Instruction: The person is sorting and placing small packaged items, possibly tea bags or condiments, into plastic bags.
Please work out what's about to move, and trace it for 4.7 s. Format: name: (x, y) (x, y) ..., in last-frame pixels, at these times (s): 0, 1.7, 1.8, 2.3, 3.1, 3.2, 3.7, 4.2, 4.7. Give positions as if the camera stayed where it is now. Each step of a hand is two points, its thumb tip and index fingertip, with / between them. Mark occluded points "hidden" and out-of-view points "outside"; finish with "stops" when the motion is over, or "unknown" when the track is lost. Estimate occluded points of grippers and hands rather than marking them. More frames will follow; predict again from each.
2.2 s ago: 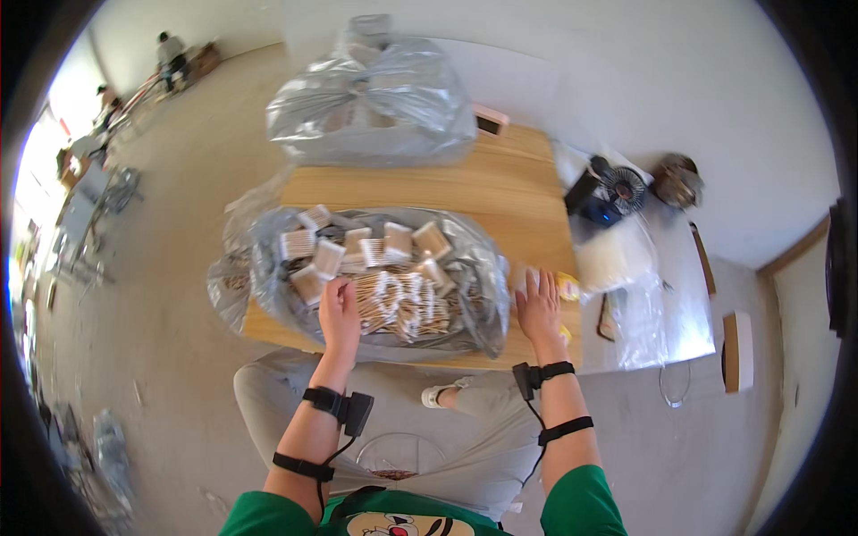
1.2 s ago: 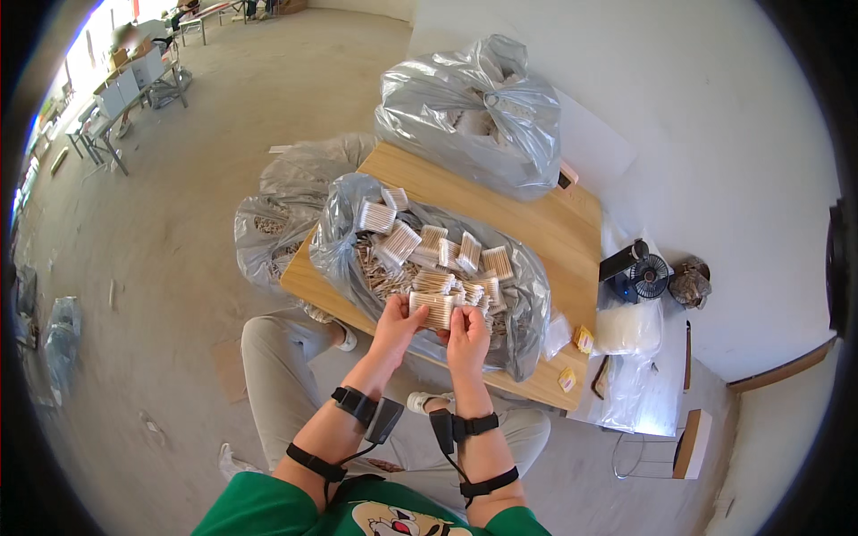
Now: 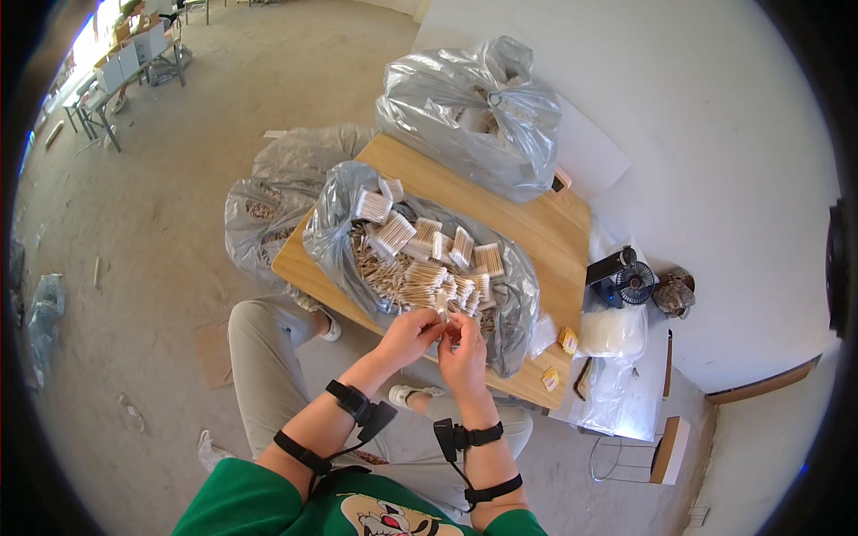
left hand: (444, 329)/(438, 329) (440, 331)/(432, 325) (439, 332)/(432, 325) (440, 327)/(437, 323) (441, 330)/(440, 322) (442, 329)/(441, 322) (442, 324)/(439, 319) (434, 304)/(433, 302) (448, 316)/(439, 307)
right hand: (448, 333)/(453, 317) (445, 328)/(455, 318) (443, 328)/(454, 318) (447, 326)/(456, 319) (450, 323)/(459, 316) (450, 324)/(459, 317) (456, 320)/(465, 310) (474, 323)/(475, 317) (459, 309)/(458, 308)

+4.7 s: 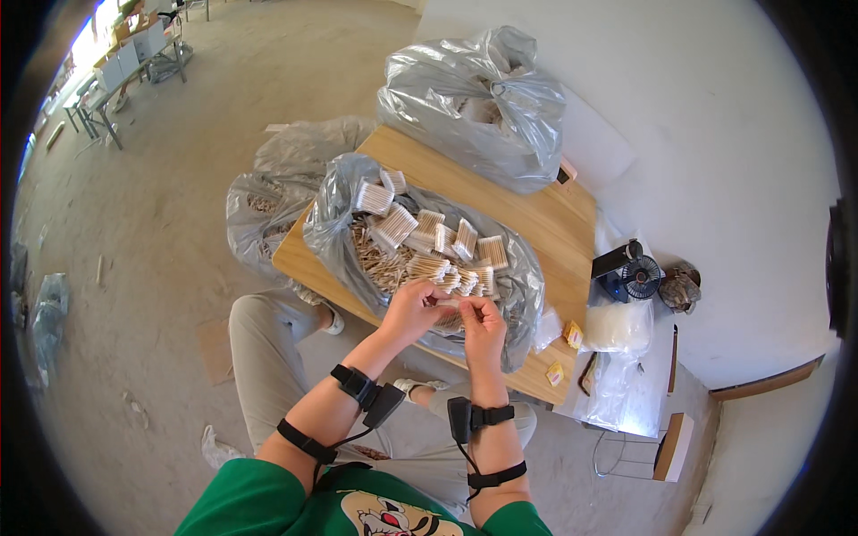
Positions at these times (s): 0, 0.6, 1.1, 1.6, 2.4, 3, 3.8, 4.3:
small clear plastic swab pouch: (449, 311) (457, 306) (449, 312) (449, 316) (449, 301) (437, 311) (421, 299) (410, 290)
bundle of wooden cotton swabs: (449, 316) (457, 308) (449, 314) (449, 318) (449, 302) (438, 312) (426, 300) (438, 292)
left hand: (451, 309)/(441, 300) (441, 278)/(442, 278) (443, 287)/(444, 287) (436, 286)/(440, 286) (431, 283)/(428, 288) (422, 287)/(411, 300) (405, 281)/(402, 292) (392, 268)/(386, 278)
right hand: (462, 302)/(461, 301) (482, 292)/(484, 295) (471, 293)/(473, 295) (467, 298)/(467, 299) (472, 300)/(459, 302) (458, 297)/(454, 304) (449, 284)/(446, 295) (460, 276)/(455, 288)

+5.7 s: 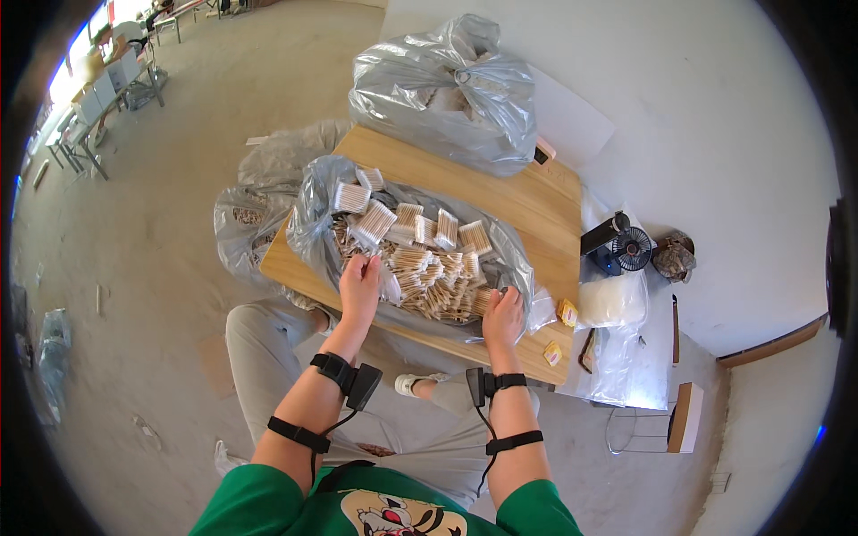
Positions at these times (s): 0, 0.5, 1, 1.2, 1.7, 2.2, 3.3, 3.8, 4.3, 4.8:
small clear plastic swab pouch: (387, 281) (395, 278) (370, 279) (362, 279) (361, 275) (439, 302) (536, 310) stops
small yellow paper label: hidden hidden hidden hidden (504, 309) (544, 350) (553, 353) stops
small clear plastic swab pouch: (375, 222) (375, 222) (375, 222) (375, 222) (375, 222) (375, 222) (375, 222) (369, 223) (439, 307) (433, 315)
bundle of wooden cotton swabs: (375, 222) (375, 222) (375, 222) (375, 222) (375, 222) (375, 222) (375, 222) (369, 223) (439, 307) (433, 315)
left hand: (377, 257)/(372, 273) (376, 245)/(379, 261) (346, 249)/(347, 262) (345, 249)/(345, 262) (343, 247)/(342, 261) (418, 273)/(419, 283) (386, 252)/(377, 248) (369, 244)/(358, 213) (414, 307)/(411, 310) (434, 319)/(428, 328)
right hand: (496, 292)/(508, 288) (399, 306)/(412, 278) (405, 299)/(412, 292) (406, 300)/(406, 297) (513, 316)/(510, 312) (542, 359)/(543, 360) (520, 326)/(527, 316) (516, 337)/(518, 329) (451, 304)/(453, 294) (437, 329)/(440, 317)

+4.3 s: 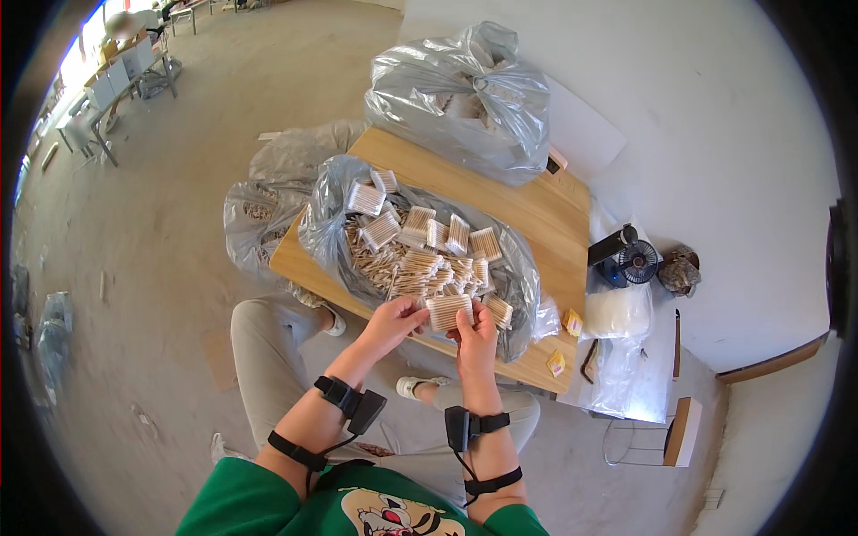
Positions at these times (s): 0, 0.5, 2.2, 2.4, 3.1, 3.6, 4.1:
small clear plastic swab pouch: (449, 312) (443, 320) (444, 314) (441, 312) (431, 307) (405, 288) (369, 262)
bundle of wooden cotton swabs: (449, 312) (443, 320) (444, 317) (441, 314) (433, 308) (424, 291) (403, 262)
small yellow paper label: hidden hidden hidden hidden (431, 309) (407, 288) (373, 264)
left hand: (424, 311)/(422, 314) (444, 325)/(437, 333) (443, 317)/(435, 309) (437, 302)/(435, 302) (413, 279)/(409, 295) (381, 262)/(376, 280) (347, 241)/(342, 259)
right hand: (461, 310)/(464, 301) (446, 335)/(450, 323) (460, 306)/(457, 305) (460, 295)/(454, 300) (456, 290)/(452, 296) (444, 274)/(440, 287) (422, 244)/(429, 244)

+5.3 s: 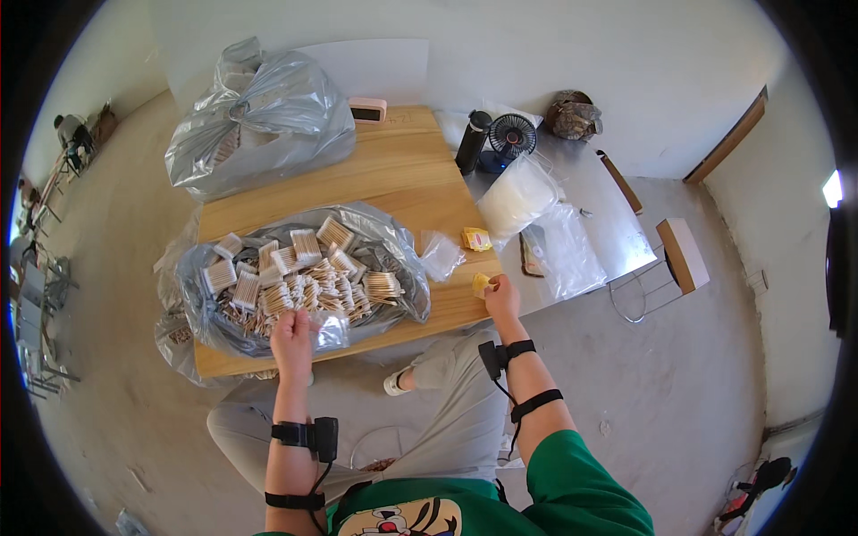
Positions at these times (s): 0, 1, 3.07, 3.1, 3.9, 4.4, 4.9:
small clear plastic swab pouch: (328, 328) (442, 255) stops
small clear plastic swab pouch: (245, 291) (245, 291) (336, 332) (336, 334) (336, 330) (332, 319) (325, 322)
bundle of wooden cotton swabs: (245, 291) (245, 291) (336, 332) (336, 334) (336, 330) (330, 318) (328, 325)
left hand: (302, 308)/(305, 326) (269, 307)/(272, 313) (339, 331)/(339, 340) (340, 332)/(339, 341) (342, 343)/(334, 347) (315, 327)/(315, 320) (325, 320)/(320, 319)
right hand: (488, 288)/(491, 280) (453, 265)/(462, 253) (346, 338)/(339, 323) (346, 339)/(338, 324) (347, 331)/(340, 319) (359, 317)/(357, 307) (335, 304)/(336, 302)

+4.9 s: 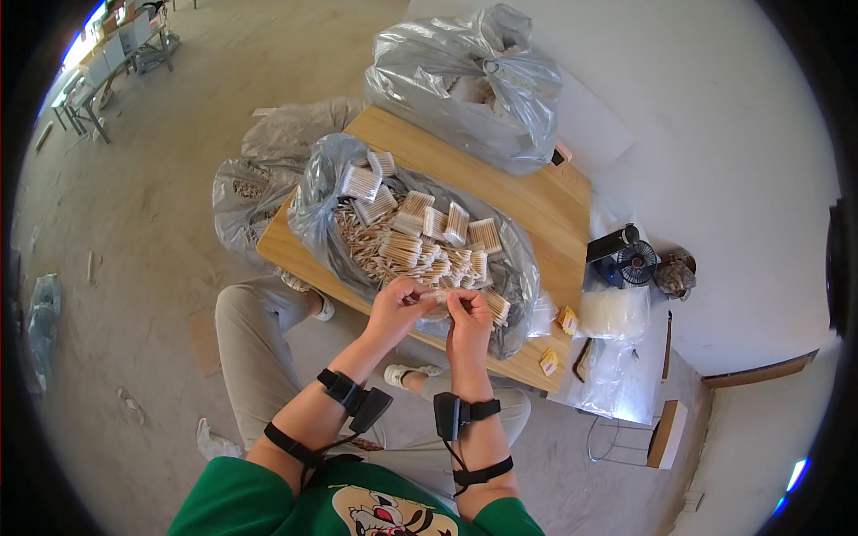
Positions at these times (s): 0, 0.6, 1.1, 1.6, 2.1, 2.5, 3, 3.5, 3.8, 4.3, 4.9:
small clear plastic swab pouch: (433, 303) (439, 295) (433, 313) (391, 266) (354, 238) (331, 231) (320, 244) (403, 289) (461, 329) (537, 326) (536, 313)
bundle of wooden cotton swabs: (433, 307) (442, 298) (434, 314) (423, 274) (396, 247) hidden hidden hidden hidden hidden hidden
small yellow paper label: (444, 303) (442, 296) (433, 314) (404, 268) (375, 242) (362, 254) (385, 248) (541, 357) (546, 359) stops
left hand: (435, 301)/(429, 296) (420, 273)/(417, 279) (423, 291)/(415, 298) (367, 242)/(363, 256) (329, 220)/(329, 231) (298, 226)/(306, 238) (289, 237)/(295, 252) (381, 264)/(381, 275) (446, 300)/(443, 310) (457, 288)/(453, 298) (364, 212)/(364, 199)
right hand: (453, 294)/(453, 294) (465, 295)/(452, 300) (456, 296)/(449, 307) (446, 256)/(445, 271) (413, 242)/(419, 234) (374, 260)/(378, 240) (393, 251)/(399, 250) (547, 364)/(554, 364) (545, 366)/(555, 365) (540, 343)/(541, 336) (530, 336)/(535, 329)

